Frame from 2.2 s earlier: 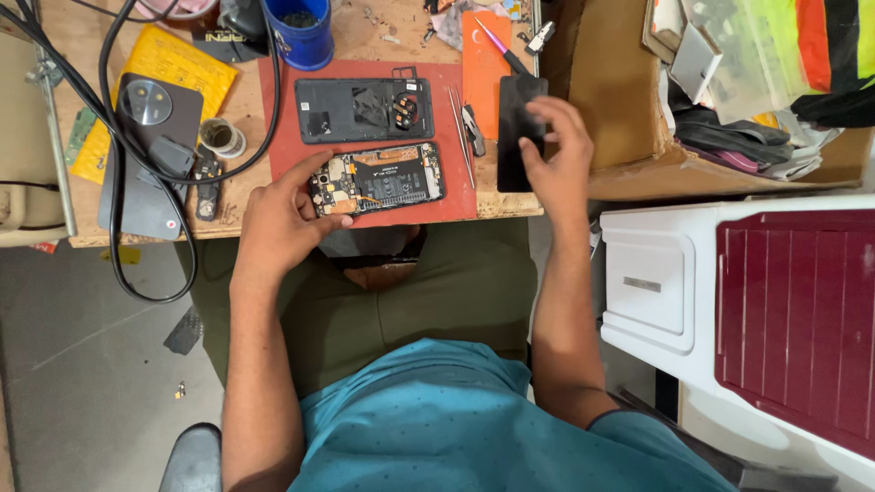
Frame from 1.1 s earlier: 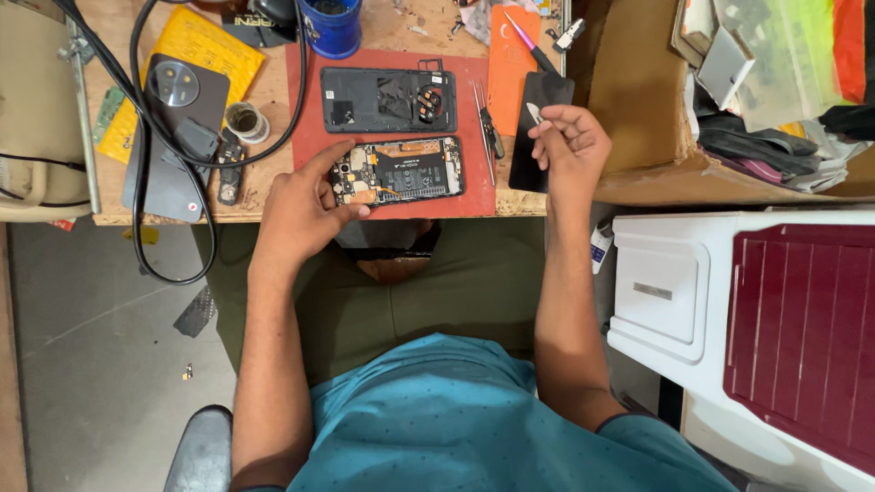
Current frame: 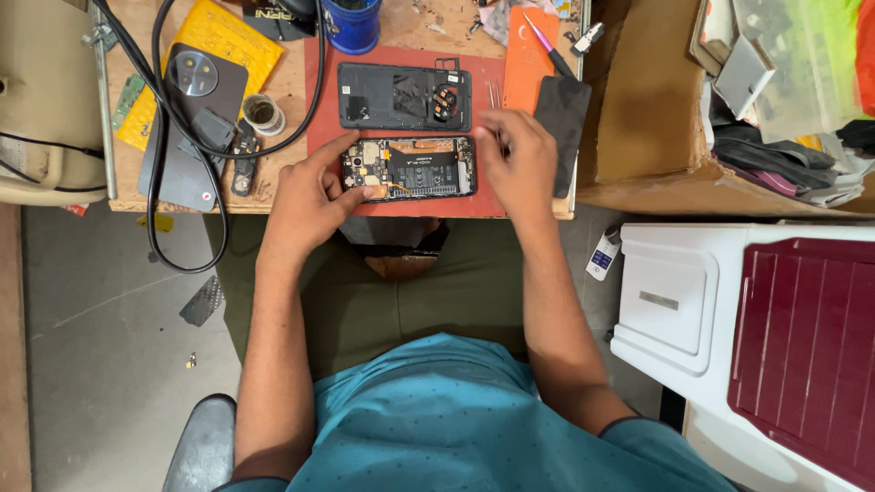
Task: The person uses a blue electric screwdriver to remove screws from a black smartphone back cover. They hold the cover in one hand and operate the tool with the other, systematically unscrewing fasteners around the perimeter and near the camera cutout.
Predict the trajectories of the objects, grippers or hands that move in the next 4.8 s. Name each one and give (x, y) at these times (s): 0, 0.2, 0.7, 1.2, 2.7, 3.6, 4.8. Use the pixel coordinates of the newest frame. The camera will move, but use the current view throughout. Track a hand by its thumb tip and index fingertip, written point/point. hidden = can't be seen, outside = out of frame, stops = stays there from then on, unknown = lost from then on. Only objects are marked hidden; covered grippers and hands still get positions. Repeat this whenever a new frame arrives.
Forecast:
black phone back cover: (403, 97) (403, 97) (386, 86) (411, 78) (376, 52) (399, 43) (409, 69)
left hand: (368, 196)/(353, 134) (364, 190)/(353, 132) (378, 96)/(373, 51) (385, 63)/(365, 46) (368, 88)/(354, 98) (387, 104)/(365, 119) (402, 136)/(382, 148)
right hand: (475, 124)/(483, 109) (420, 103)/(444, 73) (437, 77)/(440, 60) (474, 80)/(479, 57) (449, 102)/(449, 82) (432, 119)/(436, 112) (449, 131)/(452, 122)

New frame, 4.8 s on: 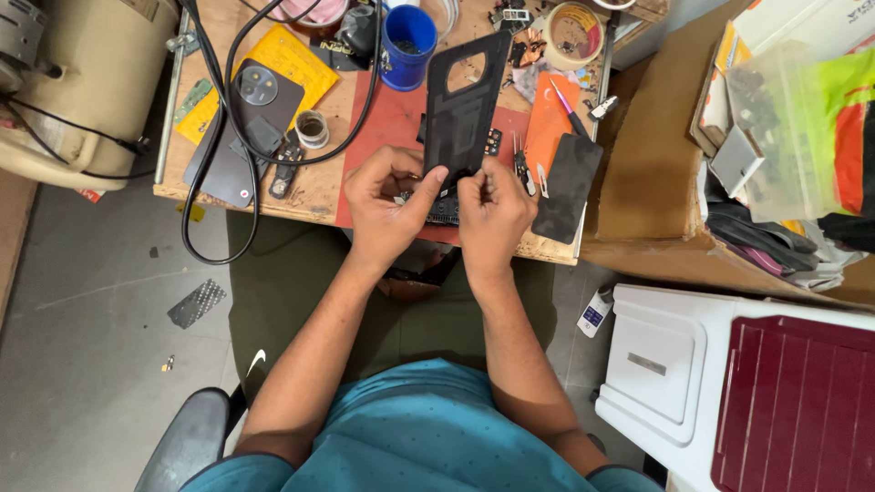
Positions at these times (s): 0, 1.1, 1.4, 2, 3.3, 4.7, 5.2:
black phone back cover: (461, 116) (435, 94) (426, 94) (413, 88) (429, 88) (658, 201) (645, 169)
left hand: (441, 170)/(422, 176) (424, 152)/(399, 162) (416, 149)/(393, 160) (402, 137)/(380, 156) (419, 140)/(402, 160) (638, 184)/(643, 171) (625, 160)/(627, 144)
right hand: (479, 175)/(483, 168) (473, 168)/(480, 162) (472, 179)/(479, 176) (476, 178)/(492, 158) (429, 192)/(431, 180) (321, 250)/(226, 237) (163, 308)/(82, 212)

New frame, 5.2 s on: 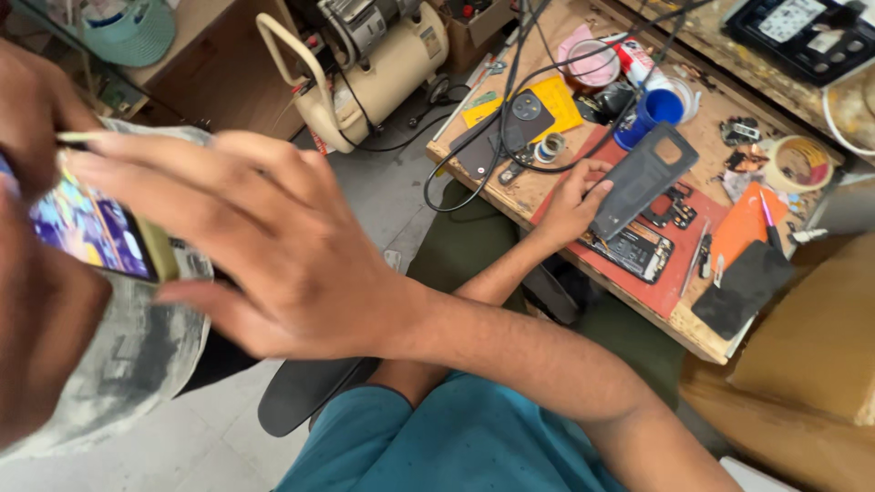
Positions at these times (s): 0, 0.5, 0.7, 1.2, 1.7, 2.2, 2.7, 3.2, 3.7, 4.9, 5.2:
black phone back cover: (643, 179) (502, 154) (446, 157) (457, 98) (433, 78) (384, 66) (381, 77) (372, 79) (365, 74) (371, 82) (369, 83)
blue electric screwdriver: hidden hidden hidden (469, 259) (450, 277) (433, 288) (420, 278) (418, 277) (423, 271) stops
left hand: (623, 169)/(625, 154) (479, 156)/(481, 151) (425, 167)/(430, 162) (438, 104)/(445, 94) (366, 78)/(411, 39) (315, 62)/(414, 22) (299, 64)/(426, 48) (266, 64)/(411, 39) (240, 67)/(406, 46) (250, 74)/(414, 46) (248, 82)/(408, 49)
right hand: (183, 288)/(121, 182) outside outside (499, 177)/(445, 192) (432, 267)/(453, 213) (407, 287)/(424, 229) (397, 274)/(414, 226) (396, 273)/(413, 228) (402, 270)/(419, 224) (395, 270)/(412, 220) (401, 268)/(420, 220)

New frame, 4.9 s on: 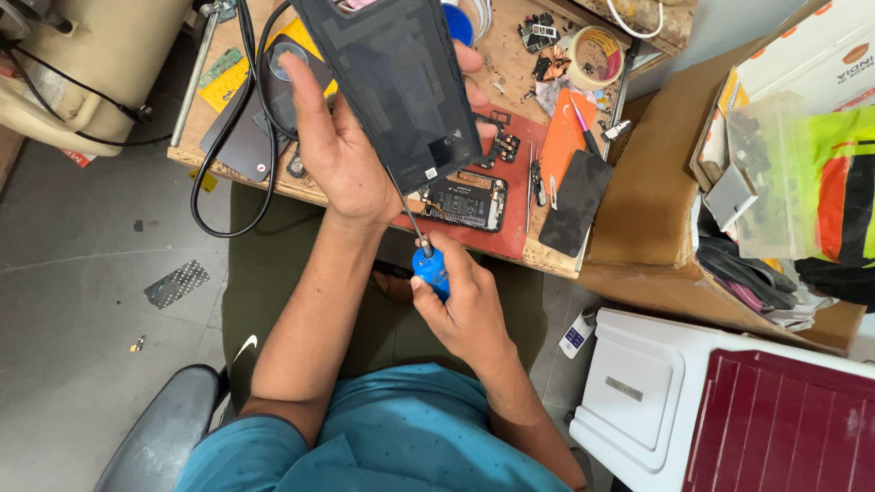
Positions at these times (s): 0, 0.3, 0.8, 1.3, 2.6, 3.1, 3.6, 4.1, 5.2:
black phone back cover: (394, 79) (392, 80) (391, 81) (398, 81) (402, 89) (410, 93) (414, 103) (399, 97) (431, 167)
blue electric screwdriver: (431, 272) (433, 268) (438, 267) (437, 268) (436, 270) (437, 272) (437, 284) (438, 286) (475, 292)
left hand: (277, 66)/(437, 46) (274, 73)/(431, 49) (271, 77)/(429, 50) (279, 76)/(433, 52) (288, 81)/(444, 51) (311, 81)/(456, 47) (300, 95)/(479, 65) (282, 111)/(468, 55) (376, 114)/(417, 152)
right hand: (403, 266)/(422, 217) (409, 265)/(429, 218) (419, 268)/(437, 224) (419, 269)/(436, 224) (422, 276)/(438, 235) (422, 280)/(436, 238) (421, 292)/(434, 247) (419, 295)/(435, 251) (496, 274)/(483, 207)

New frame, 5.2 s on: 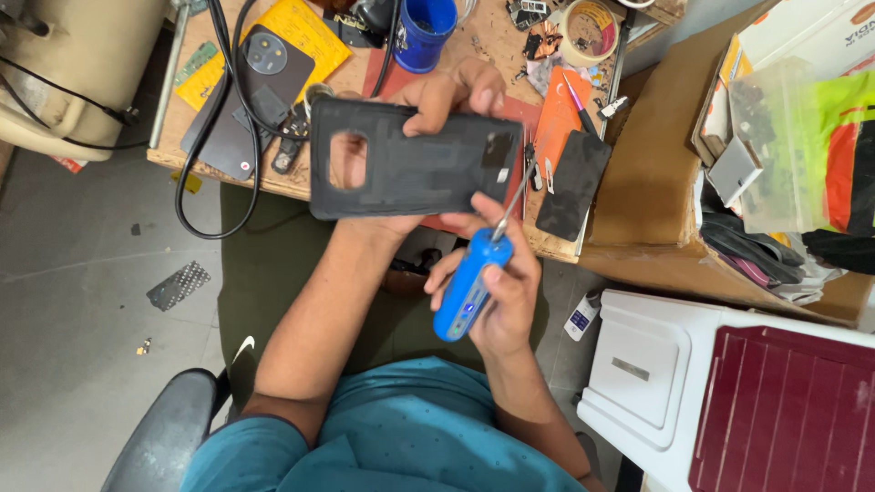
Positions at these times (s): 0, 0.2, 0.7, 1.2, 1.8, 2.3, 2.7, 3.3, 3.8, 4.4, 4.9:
black phone back cover: (416, 159) (431, 164) (532, 100) (441, 61) (347, 66) (356, 68) (381, 69) (413, 75) (435, 90) (448, 93) (460, 133)
blue electric screwdriver: (472, 284) (486, 270) (575, 211) (470, 275) (440, 277) (439, 279) (441, 278) (445, 280) (454, 277) (463, 278) (467, 279)
left hand: (352, 105)/(401, 142) (369, 87)/(414, 149) (402, 57)/(496, 63) (281, 72)/(372, 94) (237, 104)/(299, 124) (271, 130)/(309, 126) (266, 103)/(319, 116) (287, 91)/(332, 114) (315, 93)/(358, 110) (344, 95)/(394, 124) (374, 101)/(417, 135)
right hand: (492, 266)/(478, 195) (511, 250)/(500, 183) (584, 187)/(614, 130) (452, 279)/(463, 222) (422, 286)/(435, 234) (421, 289)/(433, 239) (424, 287)/(435, 240) (429, 285)/(439, 242) (437, 282)/(447, 237) (447, 283)/(455, 246) (456, 284)/(461, 245)

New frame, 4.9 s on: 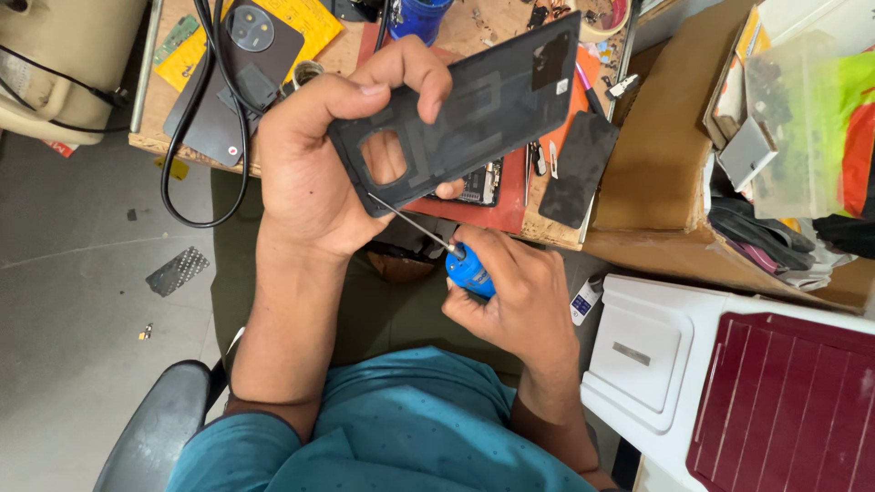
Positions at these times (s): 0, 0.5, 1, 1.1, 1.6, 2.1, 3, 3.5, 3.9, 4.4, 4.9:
black phone back cover: (462, 118) (476, 128) (421, 53) (413, 49) (342, 47) (337, 48) (385, 64) (429, 75) (453, 92) (466, 96) (480, 101)
blue electric screwdriver: (469, 271) (472, 272) (471, 261) (469, 260) (446, 265) (441, 269) (444, 268) (449, 270) (453, 273) stops
left hand: (367, 83)/(415, 120) (378, 86)/(426, 128) (381, 151)/(420, 11) (389, 146)/(424, 37) (207, 66)/(419, 55) (190, 94)/(399, 57) (266, 101)/(457, 62) (331, 118)/(509, 71) (344, 123)/(522, 86) (358, 124)/(540, 108) (366, 120)/(553, 108)
right hand: (457, 275)/(463, 236) (461, 281)/(461, 240) (449, 268)/(467, 220) (448, 267)/(466, 218) (427, 272)/(439, 225) (424, 274)/(433, 233) (423, 273)/(439, 231) (425, 277)/(446, 231) (429, 279)/(452, 235) stops

